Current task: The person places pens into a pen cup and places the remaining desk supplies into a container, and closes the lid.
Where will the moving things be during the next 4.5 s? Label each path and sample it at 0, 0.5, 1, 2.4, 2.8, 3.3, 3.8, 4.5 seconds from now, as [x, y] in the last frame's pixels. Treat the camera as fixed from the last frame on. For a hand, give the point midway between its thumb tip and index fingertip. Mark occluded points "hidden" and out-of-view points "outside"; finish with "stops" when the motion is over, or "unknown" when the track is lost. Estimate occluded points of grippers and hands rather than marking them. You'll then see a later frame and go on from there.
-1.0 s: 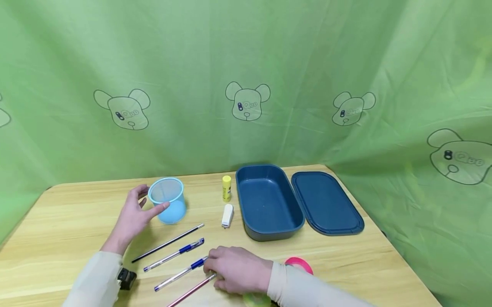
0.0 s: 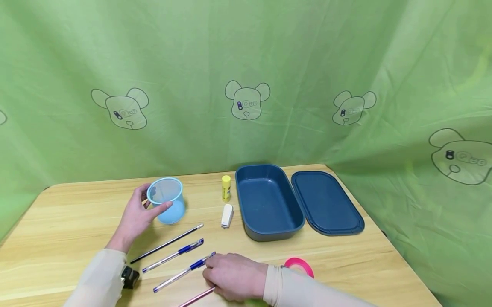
red pencil: [197, 297] [196, 295] [192, 281] [211, 223] [213, 210] [213, 196] [208, 181] [203, 164]
right hand: [225, 285] [232, 281] [227, 258] [236, 199] [238, 186] [236, 172] [234, 159] [231, 144]

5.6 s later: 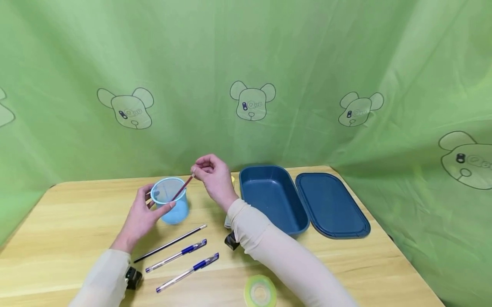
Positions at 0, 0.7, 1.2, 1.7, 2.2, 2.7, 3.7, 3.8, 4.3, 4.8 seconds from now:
clear pen with blue grip: [188, 273] [188, 273] [188, 273] [188, 273] [188, 273] [188, 272] [192, 275] [192, 272] [197, 259] [205, 242]
right hand: [207, 166] [217, 166] [224, 190] [222, 233] [221, 254] [224, 259] [226, 258] [225, 256] [221, 239] [225, 220]

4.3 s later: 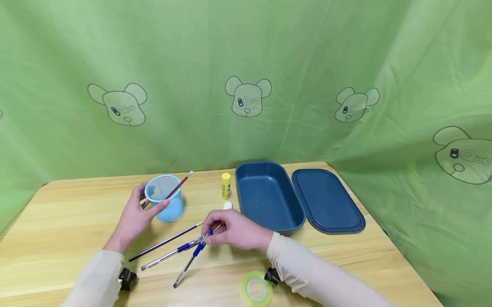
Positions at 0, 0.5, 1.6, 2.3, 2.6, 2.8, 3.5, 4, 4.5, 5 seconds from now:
clear pen with blue grip: [193, 257] [200, 240] [199, 181] [189, 180] [182, 183] [181, 185] [162, 194] stops
right hand: [217, 236] [221, 218] [227, 167] [218, 165] [210, 169] [208, 171] [206, 176] [210, 179] [213, 182] [205, 213]

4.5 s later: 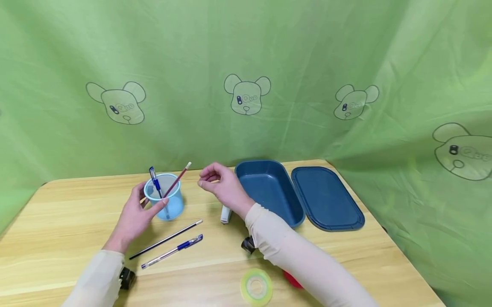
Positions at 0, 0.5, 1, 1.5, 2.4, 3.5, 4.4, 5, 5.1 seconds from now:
clear pen with blue grip: [172, 252] [172, 252] [172, 252] [172, 252] [174, 253] [182, 244] [192, 231] [194, 219] [195, 218]
right hand: [212, 180] [205, 211] [202, 227] [206, 237] [213, 245] [214, 232] [215, 210] [218, 200] [218, 199]

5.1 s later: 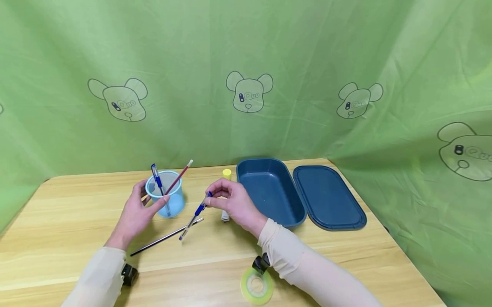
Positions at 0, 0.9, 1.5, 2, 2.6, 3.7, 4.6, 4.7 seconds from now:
clear pen with blue grip: [196, 216] [197, 191] [197, 173] [193, 173] [181, 179] [173, 189] stops
right hand: [219, 197] [222, 172] [228, 157] [222, 158] [209, 162] [207, 190] [206, 220] [207, 222]

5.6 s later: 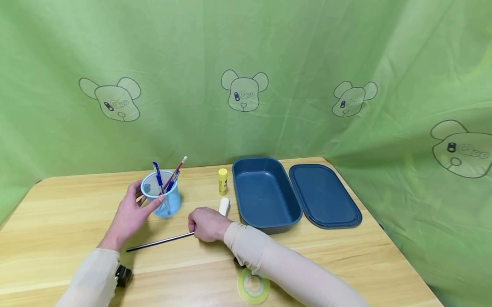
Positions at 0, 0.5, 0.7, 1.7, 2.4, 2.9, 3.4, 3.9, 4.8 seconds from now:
dark pencil: [164, 240] [163, 244] [162, 244] [173, 240] [197, 223] [194, 206] [201, 175] [196, 162] [173, 185]
right hand: [209, 231] [207, 233] [207, 235] [209, 223] [217, 194] [219, 182] [230, 154] [227, 141] [199, 169]

